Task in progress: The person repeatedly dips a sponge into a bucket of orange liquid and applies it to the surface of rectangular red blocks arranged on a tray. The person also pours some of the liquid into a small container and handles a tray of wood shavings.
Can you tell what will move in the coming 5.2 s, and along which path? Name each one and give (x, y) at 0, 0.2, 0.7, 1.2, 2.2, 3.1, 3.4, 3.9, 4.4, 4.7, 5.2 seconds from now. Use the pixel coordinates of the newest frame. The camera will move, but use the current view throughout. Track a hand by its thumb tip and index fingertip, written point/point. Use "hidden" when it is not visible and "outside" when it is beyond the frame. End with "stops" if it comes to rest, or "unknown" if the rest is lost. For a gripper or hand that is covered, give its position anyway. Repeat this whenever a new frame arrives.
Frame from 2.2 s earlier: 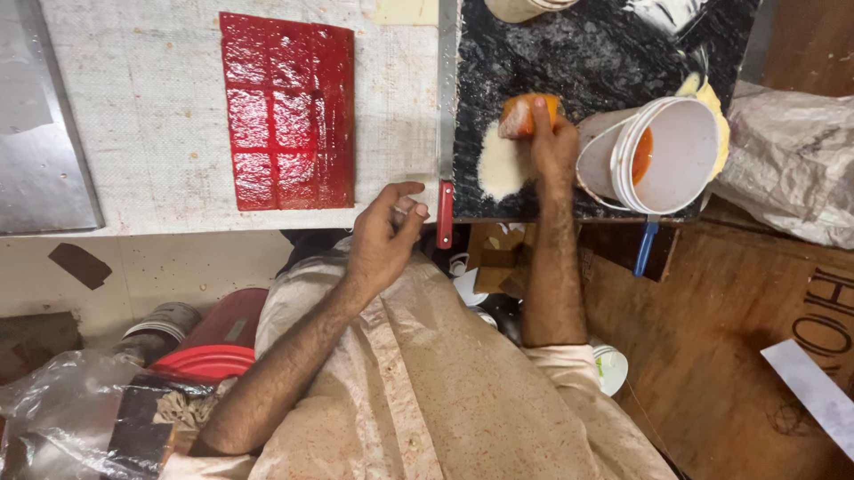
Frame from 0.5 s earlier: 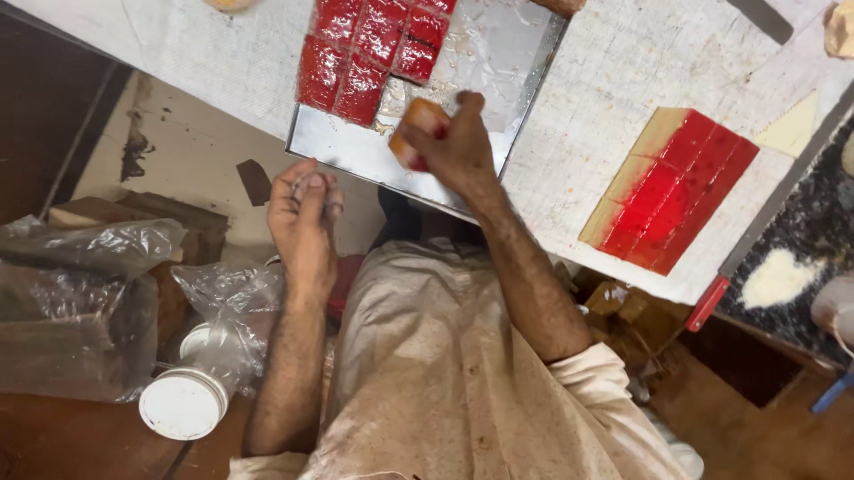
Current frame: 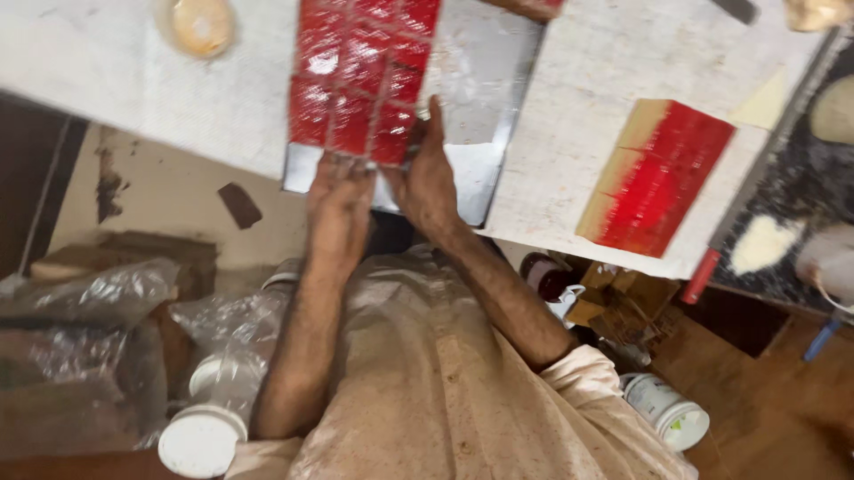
white plastic syrup bucket with handle: (830, 264) (830, 264) (830, 264) (830, 264) outside outside outside outside stops
red-topped sponge cake piece: (667, 127) (667, 127) (661, 112) outside outside outside outside outside outside outside (811, 213)
left hand: (359, 184)/(343, 134) (341, 187)/(319, 163) (489, 229)/(478, 207) outside/(844, 273) outside outside outside (846, 304)/(829, 272) (825, 292)/(822, 231) (811, 312)/(828, 269) (809, 317)/(811, 285)
right hand: (376, 168)/(434, 105) (477, 163)/(523, 94) (632, 113)/(650, 49) outside outside outside outside outside outside outside (803, 218)/outside

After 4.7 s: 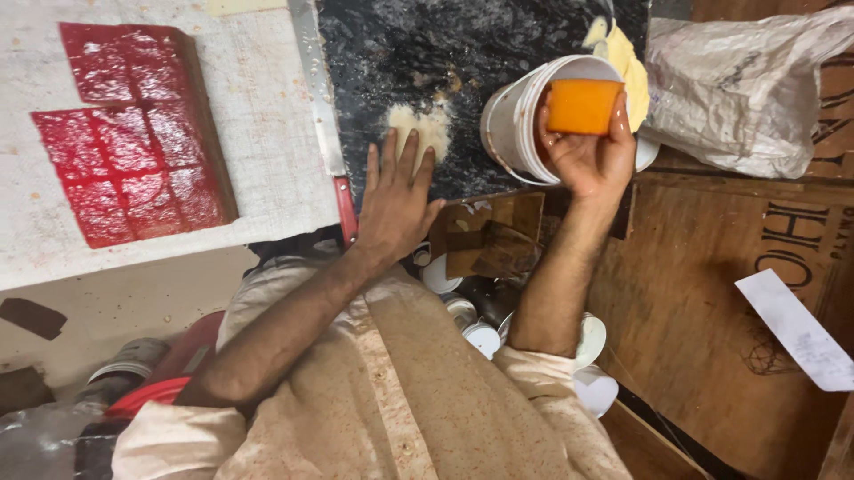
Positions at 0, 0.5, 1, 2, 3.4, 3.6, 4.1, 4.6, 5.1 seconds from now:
white plastic syrup bucket with handle: (536, 123) (536, 123) (536, 123) (536, 123) (536, 123) (536, 123) (534, 104) (551, 142) (540, 146)
red-topped sponge cake piece: (584, 107) (416, 86) (441, 83) (362, 49) outside outside hidden hidden hidden
red-topped sponge cake piece: (96, 63) (96, 63) (96, 63) (96, 63) (80, 33) (150, 59) (629, 103) (538, 135) (563, 133)
red-topped sponge cake piece: (155, 64) (155, 64) (155, 64) (155, 64) (137, 43) (218, 54) (158, 60) stops
left hand: (441, 204)/(428, 150) (374, 224)/(363, 184) (348, 223)/(337, 184) (137, 273)/(123, 219) outside outside (523, 169)/(486, 87) (512, 191)/(501, 122) (508, 195)/(493, 129)
right hand: (629, 94)/(587, 76) (388, 99)/(440, 50) (429, 77)/(462, 71) (303, 60)/(343, 21) (26, 45)/(88, 38) (134, 53)/outside (675, 101)/(649, 69) (507, 147)/(534, 110) (563, 126)/(556, 110)

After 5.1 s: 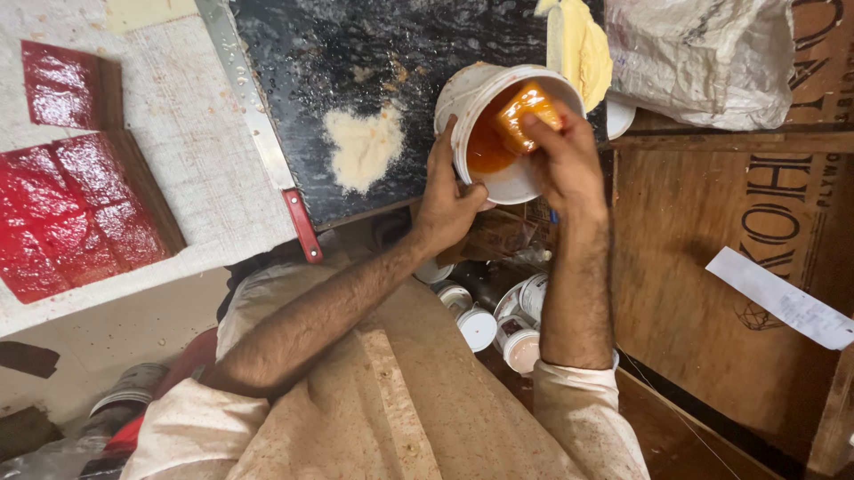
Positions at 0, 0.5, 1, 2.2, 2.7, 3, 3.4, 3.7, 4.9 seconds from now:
white plastic syrup bucket with handle: (507, 131) (518, 132) (520, 109) (514, 95) stops
red-topped sponge cake piece: (528, 116) (509, 116) (554, 114) (555, 81) (573, 75) (392, 73) (393, 94) (384, 90) outside
left hand: (477, 188)/(454, 116) (484, 196)/(455, 125) (494, 174)/(459, 110) (274, 175)/(269, 166) (273, 173)/(270, 163) (271, 178)/(268, 165) (274, 180)/(273, 168) (260, 187)/(260, 174) outside
right hand: (526, 109)/(519, 91) (478, 134)/(489, 106) (604, 114)/(562, 86) (599, 64)/(558, 52) (628, 69)/(583, 43) (368, 74)/(445, 29) (377, 80)/(423, 66) (387, 80)/(415, 73) outside

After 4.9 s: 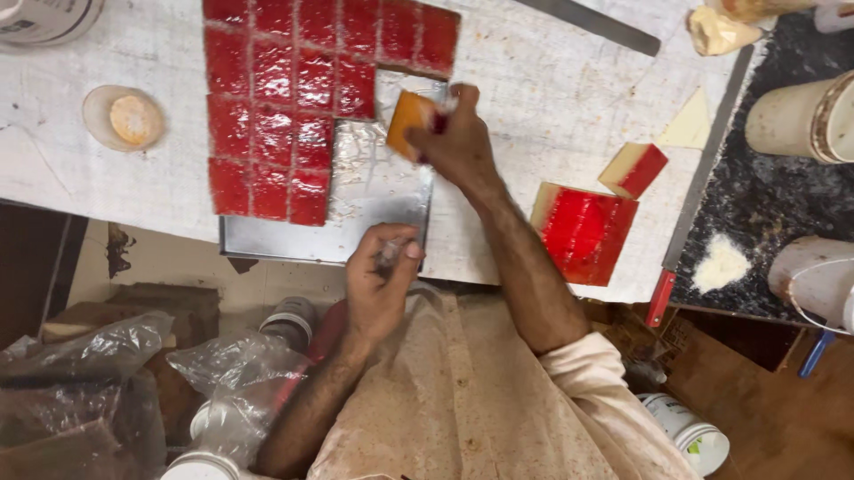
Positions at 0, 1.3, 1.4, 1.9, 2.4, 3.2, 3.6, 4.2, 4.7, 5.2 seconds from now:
white plastic syrup bucket with handle: (814, 283) (814, 283) (814, 283) (853, 289) (837, 291) (836, 298) (837, 300) (829, 275) (845, 271) (845, 271)
red-topped sponge cake piece: (416, 125) (379, 98) stops
red-topped sponge cake piece: (563, 209) (578, 200) (702, 211) outside (820, 280) (815, 288) (819, 288) outside outside outside
left hand: (414, 247)/(412, 234) (594, 298)/(592, 286) (673, 316)/(671, 304) outside (820, 330)/(838, 279) (817, 338)/(825, 286) (814, 338)/(824, 287) (830, 321)/(814, 268) (837, 314)/(818, 280) (673, 260)/(663, 251)
right hand: (411, 130)/(454, 92) (572, 208)/(581, 143) (704, 227)/(761, 165) outside (810, 282)/(825, 265) (806, 294)/(835, 278) (809, 303)/(807, 289) outside outside outside

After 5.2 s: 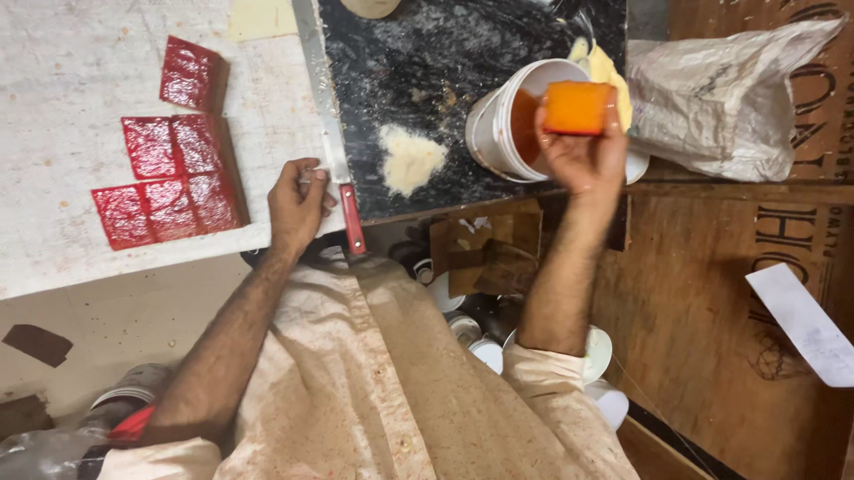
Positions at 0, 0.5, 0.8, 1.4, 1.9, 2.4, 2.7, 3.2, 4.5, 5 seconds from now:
red-topped sponge cake piece: (578, 108) (549, 111) (549, 117) (401, 114) (385, 130) (364, 128) (297, 113) outside outside hidden
red-topped sponge cake piece: (123, 217) (123, 217) (123, 217) (123, 217) (123, 217) (123, 217) (123, 217) (123, 217) (320, 133) (533, 141)
left hand: (323, 174)/(320, 168) (318, 178)/(318, 171) (323, 180)/(324, 175) (326, 182)/(328, 178) (334, 182)/(335, 177) (270, 225)/(272, 214) (68, 272)/(67, 257) outside (201, 285)/(215, 273) (497, 174)/(472, 113)
right hand: (625, 96)/(580, 84) (600, 99)/(564, 90) (609, 100)/(576, 84) (422, 114)/(432, 132) (411, 128)/(452, 114) (397, 132)/(436, 107) (344, 112)/(405, 79) outside (278, 146)/(317, 95) (524, 149)/(550, 119)

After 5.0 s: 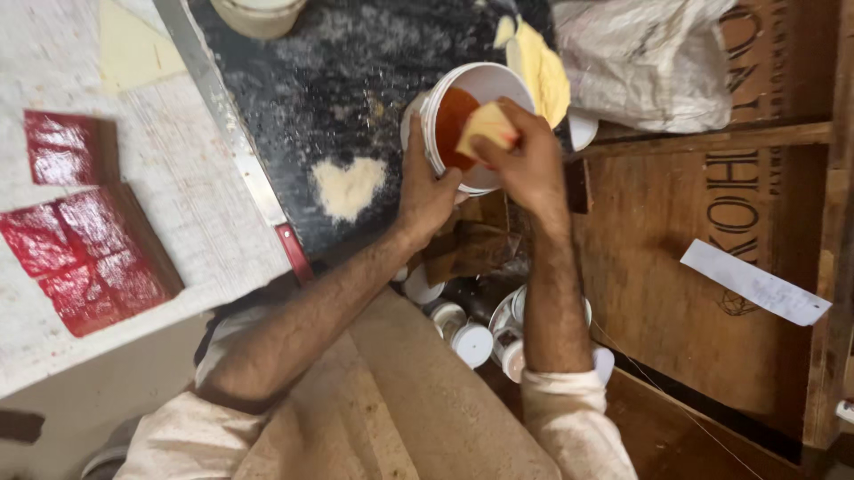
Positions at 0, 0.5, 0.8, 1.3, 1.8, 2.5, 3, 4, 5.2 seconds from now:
white plastic syrup bucket with handle: (470, 127) (481, 142) (481, 144) (487, 141) (479, 134) (466, 119) stops
red-topped sponge cake piece: (487, 131) (467, 147) (472, 141) (477, 131) (494, 127) (513, 98) (501, 98) (359, 118) (355, 127)
left hand: (455, 174)/(417, 112) (456, 200)/(421, 133) (459, 199)/(422, 132) (459, 206)/(427, 141) (462, 191)/(417, 128) (457, 259)/(448, 213) (411, 207)/(363, 151) (325, 244)/(313, 210) (278, 319)/(266, 267)
right hand: (479, 144)/(501, 107) (458, 137)/(455, 121) (464, 145)/(472, 112) (450, 160)/(456, 129) (522, 122)/(495, 98) (551, 75)/(508, 69) (536, 83)/(507, 70) (323, 129)/(385, 79) (349, 131)/(381, 105)

